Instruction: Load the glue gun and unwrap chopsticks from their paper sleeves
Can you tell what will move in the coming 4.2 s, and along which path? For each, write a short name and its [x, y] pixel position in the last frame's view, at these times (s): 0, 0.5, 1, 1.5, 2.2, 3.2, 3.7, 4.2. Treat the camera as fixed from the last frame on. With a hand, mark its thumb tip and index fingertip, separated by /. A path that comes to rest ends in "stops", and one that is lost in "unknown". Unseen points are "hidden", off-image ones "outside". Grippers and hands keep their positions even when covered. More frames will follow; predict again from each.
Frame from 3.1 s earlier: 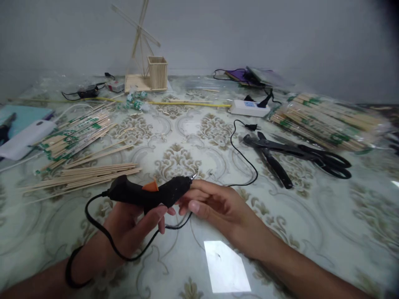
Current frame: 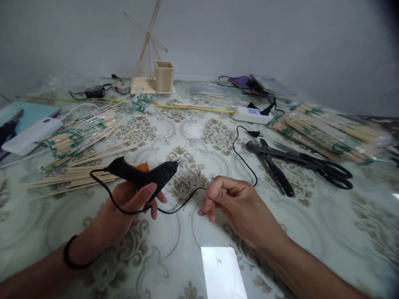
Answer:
black glue gun with orange trigger: [150, 178] [149, 177] [149, 178] [158, 184] [168, 209] [163, 196] [154, 184] [159, 184]
left hand: [157, 183]/[160, 202] [156, 182]/[160, 198] [157, 183]/[160, 197] [162, 196]/[170, 202] [180, 223]/[181, 240] [172, 209]/[172, 241] [164, 193]/[169, 205] [159, 188]/[174, 209]
right hand: [204, 186]/[208, 202] [222, 170]/[193, 177] [202, 177]/[213, 197] [198, 182]/[192, 192] [188, 196]/[191, 218] [185, 203]/[182, 215] [196, 189]/[199, 205] [188, 198]/[187, 208]

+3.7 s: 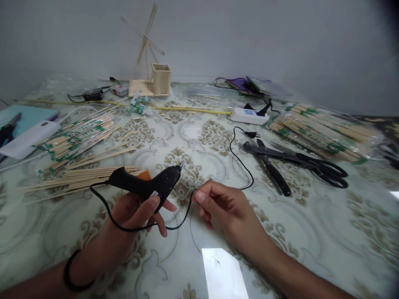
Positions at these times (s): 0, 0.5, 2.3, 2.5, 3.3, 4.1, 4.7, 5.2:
black glue gun with orange trigger: [152, 186] [157, 187] [151, 186] [162, 204] [171, 217] [162, 224] [160, 225] [164, 217]
left hand: [161, 195]/[167, 207] [156, 191]/[172, 211] [151, 200]/[162, 179] [148, 201]/[167, 181] [162, 218]/[164, 198] [159, 207]/[153, 220] [164, 195]/[141, 220] [159, 201]/[160, 212]
right hand: [193, 191]/[197, 207] [186, 200]/[185, 210] [199, 186]/[209, 218] [194, 185]/[194, 217] [170, 236]/[173, 236] [169, 242]/[173, 246] [165, 236]/[173, 249] [170, 224]/[177, 239]

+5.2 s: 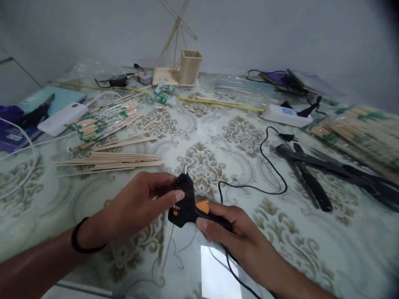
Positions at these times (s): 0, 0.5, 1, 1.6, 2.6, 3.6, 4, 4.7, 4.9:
black glue gun with orange trigger: [188, 208] [190, 216] [185, 211] [189, 213] [196, 201] [192, 207] [188, 208] [195, 204] [196, 206]
left hand: [185, 192]/[184, 203] [190, 197]/[164, 212] [183, 182]/[168, 204] [186, 202]/[179, 209] [180, 186]/[176, 188] [168, 181]/[171, 189] [183, 189]/[175, 196] [168, 172]/[158, 191] [175, 180]/[173, 191]
right hand: [195, 217]/[199, 232] [191, 227]/[195, 240] [192, 220]/[194, 235] [195, 220]/[190, 228] [201, 210]/[194, 217] [195, 216]/[197, 229] [193, 219]/[198, 233] [199, 214]/[203, 228] [201, 214]/[208, 229]

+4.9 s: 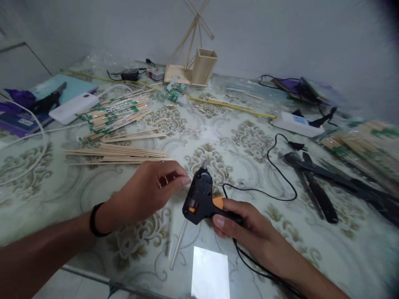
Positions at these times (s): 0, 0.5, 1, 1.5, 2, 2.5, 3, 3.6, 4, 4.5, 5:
black glue gun with orange trigger: [204, 204] [198, 213] [193, 213] [202, 213] [237, 180] [247, 174] [229, 174] [213, 194] [210, 201] [212, 198] [218, 195]
left hand: [185, 177]/[182, 188] [209, 211]/[187, 206] [198, 191]/[172, 208] [190, 179]/[186, 204] [172, 152]/[157, 176] [180, 166]/[165, 198] [182, 178]/[175, 190] [206, 205]/[188, 166] [204, 200]/[192, 217] [199, 189]/[196, 210] [204, 201]/[191, 198]
right hand: [209, 213]/[214, 229] [201, 224]/[194, 225] [198, 220]/[185, 218] [211, 220]/[195, 217] [247, 192]/[234, 206] [254, 189]/[251, 177] [236, 187]/[230, 181] [208, 214]/[202, 221] [203, 225]/[196, 233] [216, 221]/[208, 231] [223, 213]/[214, 227]

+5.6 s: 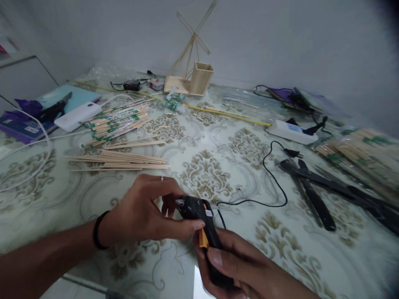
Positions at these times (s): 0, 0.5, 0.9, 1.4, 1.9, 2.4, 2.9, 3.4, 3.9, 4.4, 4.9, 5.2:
black glue gun with orange trigger: [204, 218] [205, 214] [215, 197] [236, 187] [239, 185] [247, 183] [239, 184] [228, 190] [204, 209] [206, 211] [210, 220] [210, 234]
left hand: [200, 223]/[183, 213] [193, 209]/[180, 211] [203, 247]/[199, 188] [173, 168]/[153, 191] [175, 169]/[183, 180] [168, 157]/[177, 157] [172, 158]/[165, 179] [174, 166]/[167, 182] [194, 210]/[190, 206] [185, 213]/[186, 215] [190, 194]/[176, 207] [193, 237]/[201, 227]
right hand: [207, 252]/[203, 260] [208, 247]/[210, 255] [216, 218]/[215, 236] [221, 207]/[214, 206] [224, 199]/[219, 199] [227, 195]/[226, 192] [227, 196]/[223, 189] [221, 203]/[215, 199] [198, 223]/[197, 225] [207, 223]/[200, 221] [212, 224]/[202, 213] [209, 228]/[201, 228]

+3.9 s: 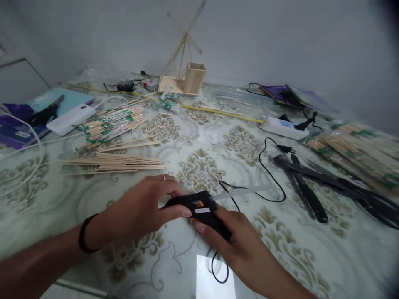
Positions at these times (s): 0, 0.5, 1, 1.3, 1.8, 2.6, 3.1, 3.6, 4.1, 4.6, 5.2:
black glue gun with orange trigger: [199, 208] [202, 210] [206, 218] [205, 232] [209, 243] [210, 244] [202, 251] [199, 250] [201, 249] [202, 267] [227, 194]
left hand: [190, 210]/[186, 205] [181, 212]/[182, 214] [185, 193]/[172, 207] [189, 237]/[197, 226] [176, 250]/[202, 232] [177, 181]/[179, 198] [192, 216]/[193, 211] [193, 234]/[171, 242] [192, 217]/[166, 232] [179, 190]/[176, 191] [158, 154]/[142, 181]
right hand: [195, 222]/[194, 224] [203, 222]/[197, 220] [208, 222]/[198, 212] [204, 227]/[197, 227] [211, 241]/[208, 239] [225, 224]/[207, 228] [214, 226]/[201, 234] [209, 228]/[198, 234] [211, 228]/[200, 231] [208, 231]/[210, 253] [218, 210]/[215, 213]

